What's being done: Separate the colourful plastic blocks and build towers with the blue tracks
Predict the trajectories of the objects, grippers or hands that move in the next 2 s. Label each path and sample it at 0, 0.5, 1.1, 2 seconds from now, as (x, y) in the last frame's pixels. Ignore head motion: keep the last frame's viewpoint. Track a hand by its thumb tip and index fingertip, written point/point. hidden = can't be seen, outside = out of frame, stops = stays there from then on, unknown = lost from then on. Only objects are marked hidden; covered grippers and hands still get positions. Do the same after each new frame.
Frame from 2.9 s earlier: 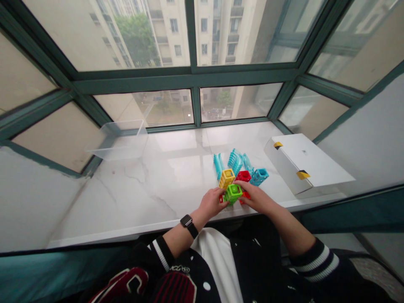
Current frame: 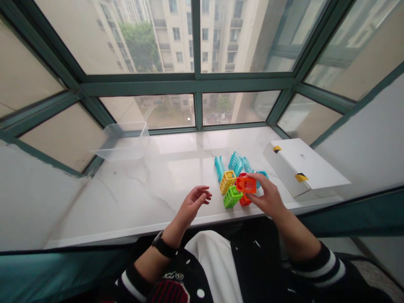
orange plastic cube block: (247, 185) (262, 190) (252, 193) (250, 195)
left hand: (206, 194)/(208, 189) (186, 203)/(188, 202) stops
right hand: (246, 190)/(246, 177) (263, 195)/(262, 182) (255, 198)/(251, 186) (245, 200)/(248, 192)

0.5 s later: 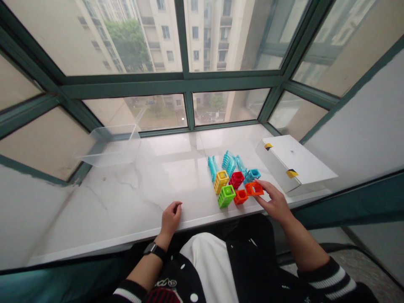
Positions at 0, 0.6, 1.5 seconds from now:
orange plastic cube block: (254, 189) (245, 192) (244, 194)
right hand: (256, 194)/(254, 181) (248, 196)/(245, 185) (239, 199)/(242, 190)

